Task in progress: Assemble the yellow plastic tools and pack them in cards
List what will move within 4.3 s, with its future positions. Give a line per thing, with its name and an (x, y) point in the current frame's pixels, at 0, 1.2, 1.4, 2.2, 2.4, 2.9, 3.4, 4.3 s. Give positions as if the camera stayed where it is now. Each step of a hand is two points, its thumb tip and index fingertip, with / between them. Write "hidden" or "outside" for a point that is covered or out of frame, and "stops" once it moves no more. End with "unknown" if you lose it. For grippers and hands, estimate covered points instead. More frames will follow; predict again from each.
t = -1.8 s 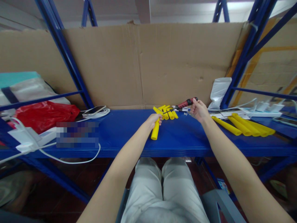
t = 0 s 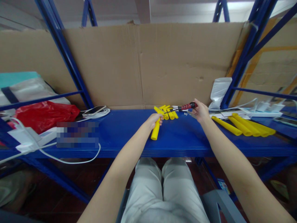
red and black screwdriver: (186, 107) (173, 117) stops
left hand: (164, 117)/(163, 114) (162, 116)/(162, 113) (162, 116)/(162, 114) (163, 117)/(163, 111) (163, 118)/(158, 104) (163, 120)/(165, 111) (165, 121)/(168, 113) (167, 124)/(175, 117)
right hand: (192, 97)/(194, 102) (179, 114)/(181, 117) (178, 116)/(180, 120) unknown

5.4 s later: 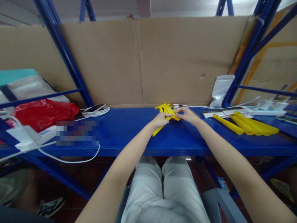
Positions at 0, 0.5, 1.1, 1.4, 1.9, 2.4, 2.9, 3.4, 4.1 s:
yellow plastic T-shaped tool: (160, 128) (160, 127) (171, 114) (164, 120) (163, 122) (162, 122) (164, 123) stops
left hand: (167, 123)/(174, 115) (168, 121)/(173, 113) (165, 121)/(174, 113) (165, 120)/(172, 110) (170, 116)/(168, 105) (170, 116)/(167, 105) (173, 118)/(171, 108) (173, 120)/(172, 109) (173, 120)/(173, 110)
right hand: (173, 115)/(176, 113) (175, 113)/(176, 112) (175, 112)/(174, 114) (181, 109)/(178, 109) (190, 116)/(186, 112) (191, 116)/(187, 116) (182, 109)/(183, 108) (173, 110)/(178, 109) (173, 111)/(178, 109)

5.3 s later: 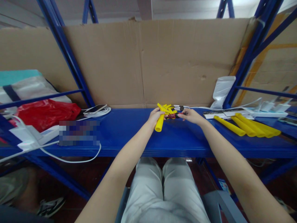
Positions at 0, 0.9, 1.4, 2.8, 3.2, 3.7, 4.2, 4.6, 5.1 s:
red and black screwdriver: (173, 116) (194, 105) (193, 105) (191, 103) stops
left hand: (166, 112)/(162, 106) (167, 115)/(166, 108) (170, 118)/(171, 111) (168, 118)/(168, 112) stops
right hand: (175, 115)/(181, 116) (209, 93)/(208, 101) (208, 94)/(205, 101) (203, 91)/(201, 97) (201, 92)/(203, 99) (204, 90)/(200, 98) (201, 92)/(202, 101) stops

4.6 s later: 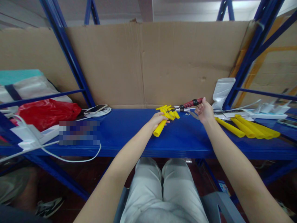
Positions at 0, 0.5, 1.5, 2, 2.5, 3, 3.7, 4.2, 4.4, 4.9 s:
right hand: (202, 92)/(201, 102) (201, 93)/(203, 102) (200, 93)/(201, 102) (199, 94)/(199, 102) (199, 95)/(200, 103) (197, 95)/(198, 102) (193, 97)/(195, 101) (192, 99)/(198, 102) (192, 99)/(198, 102) (195, 96)/(197, 103)

